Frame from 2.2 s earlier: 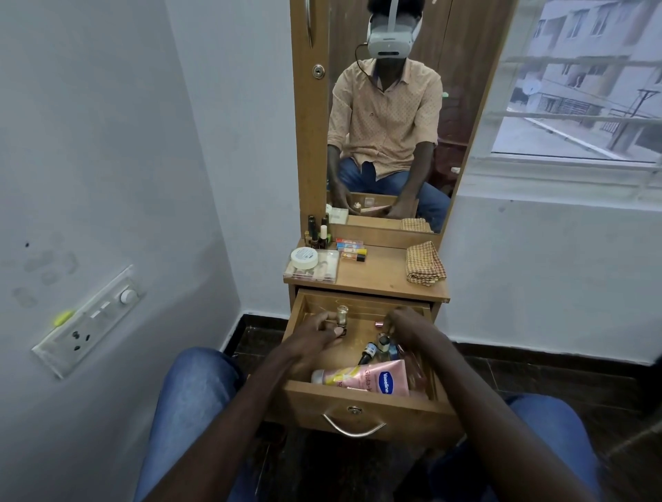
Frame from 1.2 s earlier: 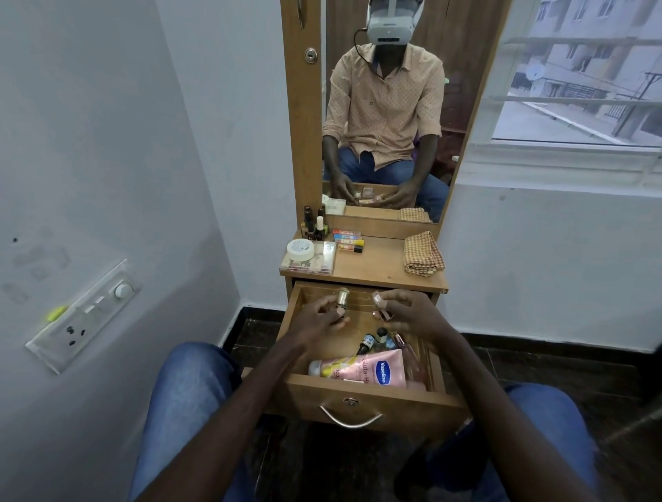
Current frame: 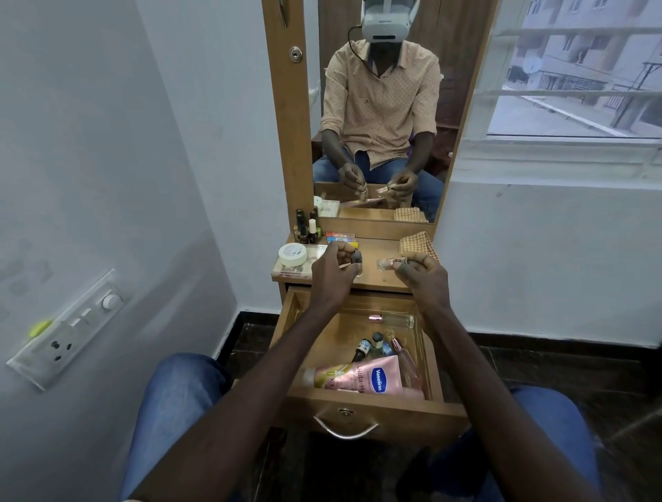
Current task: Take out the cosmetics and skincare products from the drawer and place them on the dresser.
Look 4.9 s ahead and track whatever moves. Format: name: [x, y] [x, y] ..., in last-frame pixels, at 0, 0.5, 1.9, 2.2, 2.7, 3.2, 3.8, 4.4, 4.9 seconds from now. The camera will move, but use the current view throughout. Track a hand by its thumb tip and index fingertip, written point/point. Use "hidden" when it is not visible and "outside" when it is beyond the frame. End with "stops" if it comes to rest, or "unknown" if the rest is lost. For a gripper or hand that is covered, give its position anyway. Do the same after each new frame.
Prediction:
small glass bottle with dark metallic cap: [356, 263] [358, 264] [369, 246] [368, 239] [366, 234] [364, 234] [364, 234] [364, 234] hidden
small glass bottle with dark metallic cap: [391, 264] [390, 264] [379, 247] [377, 239] [375, 234] [374, 234] [374, 234] [374, 234] hidden
black nail polish bottle with blue label: [361, 350] [361, 350] [361, 350] [361, 350] [361, 350] [362, 349] [364, 347] [359, 294] [364, 233]
small pale nail polish bottle with gray cap: [378, 341] [378, 341] [378, 341] [378, 341] [378, 341] [378, 341] [378, 341] [379, 292] [378, 239]
left hand: [360, 267]/[353, 252] [359, 265]/[352, 250] [365, 255]/[362, 237] [365, 237]/[363, 227] [358, 235]/[356, 223] [347, 263]/[347, 253] [365, 354]/[356, 342] [358, 289]/[358, 285] [363, 244]/[359, 232]
right hand: [395, 265]/[401, 258] [386, 266]/[395, 253] [378, 252]/[382, 242] [378, 241]/[379, 236] [382, 234]/[384, 227] [410, 254]/[409, 241] [388, 346]/[374, 326] [375, 297]/[381, 281] [376, 242]/[382, 231]

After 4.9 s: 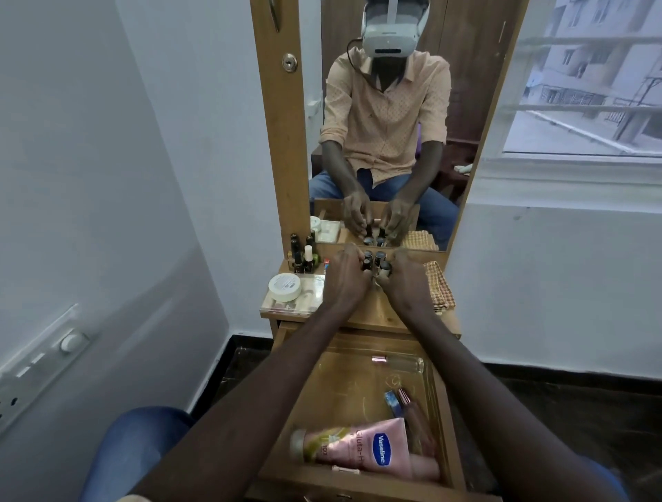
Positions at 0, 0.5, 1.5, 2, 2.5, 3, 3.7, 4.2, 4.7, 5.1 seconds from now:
clear perfume bottle with rose-gold cap: [398, 362] [398, 362] [398, 362] [398, 362] [398, 362] [400, 359] [385, 353] [399, 358] [395, 316] [381, 258]
pink perfume bottle with rose-gold cap: [416, 417] [416, 417] [416, 417] [416, 417] [416, 417] [409, 402] [412, 386] [422, 377] [438, 292] [405, 263]
left hand: [366, 274]/[362, 260] [368, 271]/[362, 254] [353, 403]/[356, 398] [343, 401]/[341, 405] [356, 402]/[352, 401] [381, 363]/[386, 362] [388, 351]/[382, 345] [402, 363]/[400, 349] [400, 319]/[396, 308] [388, 258]/[377, 248]
right hand: [381, 272]/[388, 260] [379, 270]/[389, 256] [430, 389]/[422, 386] [438, 403]/[426, 396] [432, 390]/[425, 389] [414, 398]/[413, 392] [402, 379]/[415, 385] [420, 375]/[427, 373] [442, 292]/[448, 287] [402, 258]/[409, 262]

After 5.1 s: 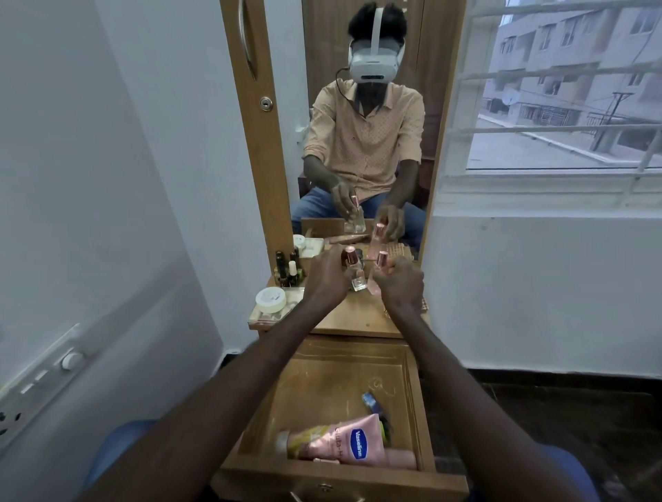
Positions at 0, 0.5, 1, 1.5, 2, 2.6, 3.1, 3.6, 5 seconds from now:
clear perfume bottle with rose-gold cap: [355, 269] [375, 266] [373, 269] [375, 271] [372, 271] [371, 269] stops
pink perfume bottle with rose-gold cap: [378, 273] [392, 270] [391, 270] [384, 269] stops
lime green bottle: hidden hidden hidden hidden [381, 431] [381, 431] hidden hidden [356, 350]
slim blue bottle with black cap: [373, 406] [373, 406] [373, 406] [373, 406] [373, 406] [373, 406] [373, 406] [364, 397] [383, 338]
left hand: [360, 269]/[351, 260] [379, 268]/[378, 262] [374, 266]/[373, 262] [369, 263]/[372, 264] [367, 262]/[369, 257] [369, 262]/[369, 255] [356, 264]/[360, 251] [336, 405]/[337, 401] [356, 365]/[346, 349]
right hand: [375, 269]/[381, 273] [391, 277]/[399, 274] [385, 280]/[399, 270] [388, 301]/[403, 283] [390, 290]/[396, 281] [385, 285]/[391, 281] [392, 296]/[395, 286] [363, 403]/[364, 395] [381, 340]/[389, 341]

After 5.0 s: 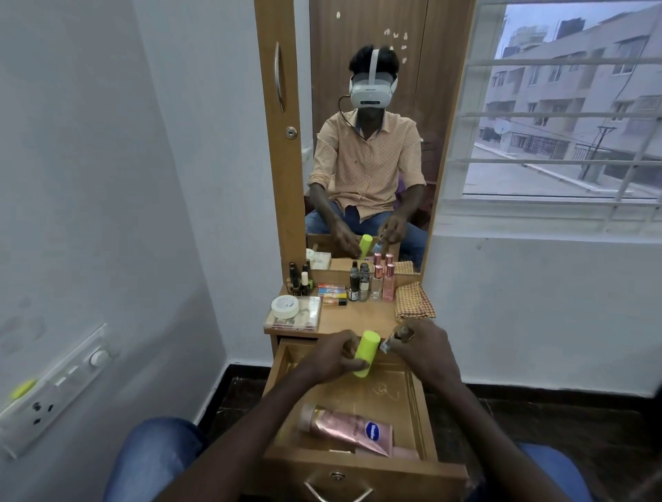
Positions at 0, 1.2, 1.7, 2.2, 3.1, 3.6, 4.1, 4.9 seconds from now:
lime green bottle: [365, 353] [377, 291] stops
slim blue bottle with black cap: [391, 342] [388, 295] stops
pink Vaseline lotion tube: [349, 429] [349, 429] [349, 429] [345, 432] [349, 397] [348, 359] [366, 335] [361, 320]
peach-pink bottle with white cap: [393, 453] [393, 453] [393, 453] hidden hidden [378, 428] [373, 264] [354, 287]
left hand: [365, 366]/[355, 353] [377, 301]/[367, 289] [351, 330]/[353, 318] [322, 446]/[318, 417] [341, 419]/[324, 390] [323, 383]/[321, 350] [338, 341]/[340, 315] [330, 322]/[333, 302]
right hand: [389, 344]/[396, 344] [387, 297]/[393, 285] [408, 312]/[409, 294] [393, 436]/[388, 421] [376, 425]/[371, 426] [383, 446]/[378, 423] [371, 274]/[377, 241] [355, 290]/[349, 264]

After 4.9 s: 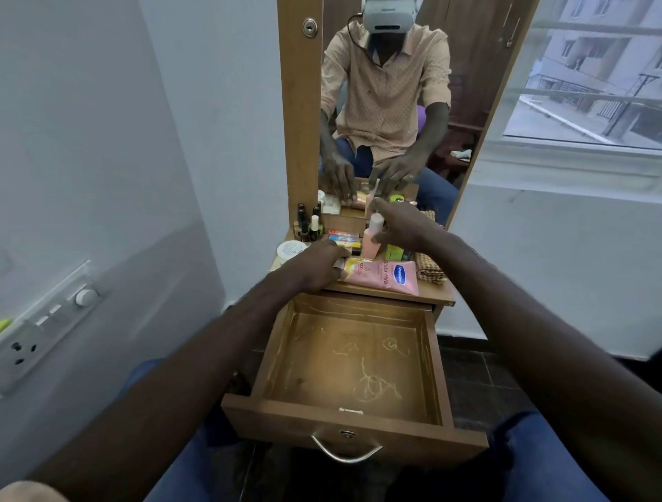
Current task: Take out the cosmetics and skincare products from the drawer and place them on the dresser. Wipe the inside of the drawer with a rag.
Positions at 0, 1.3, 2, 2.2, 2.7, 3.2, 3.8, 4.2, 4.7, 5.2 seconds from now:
checkered rag: [430, 267] [433, 255] [462, 297] [462, 344] [306, 339] [282, 330] [275, 366] [278, 361] [279, 365] [279, 374]
left hand: [344, 273]/[348, 251] [279, 330]/[284, 326] [268, 369]/[271, 364] [265, 377]/[268, 376] [254, 375]/[273, 350] [259, 370]/[272, 341] [254, 375]/[268, 373] [252, 374]/[270, 347] stops
right hand: [374, 239]/[368, 209] [433, 265]/[432, 280] [447, 306]/[448, 318] [454, 341]/[449, 342] [308, 326]/[309, 331] [281, 316]/[287, 322] [273, 357]/[283, 352] [270, 365]/[281, 366] [272, 357]/[276, 362] [278, 356]/[276, 365]

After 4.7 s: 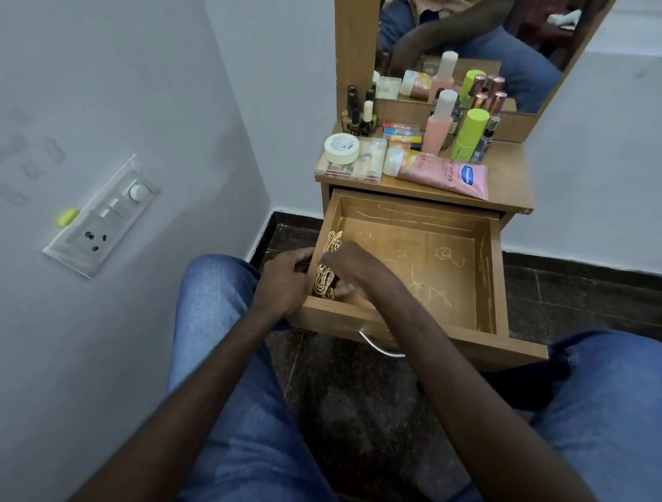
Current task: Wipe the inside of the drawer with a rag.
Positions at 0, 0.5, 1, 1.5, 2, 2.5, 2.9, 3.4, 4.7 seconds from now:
checkered rag: [328, 266] [328, 275] [328, 272] [326, 268] [337, 264] [353, 218] [359, 222] [348, 220] [367, 222]
left hand: [302, 275]/[318, 249] [305, 275]/[319, 250] [310, 267]/[319, 246] [302, 272]/[317, 250] [311, 257]/[320, 250] [319, 259]/[324, 239] [320, 260]/[324, 242] stops
right hand: [320, 259]/[324, 264] [326, 258]/[324, 267] [313, 262]/[320, 263] [308, 253]/[320, 256] [331, 259]/[336, 254] [369, 224]/[367, 203] [374, 229]/[369, 214] [382, 246]/[352, 215] [386, 238]/[371, 212]

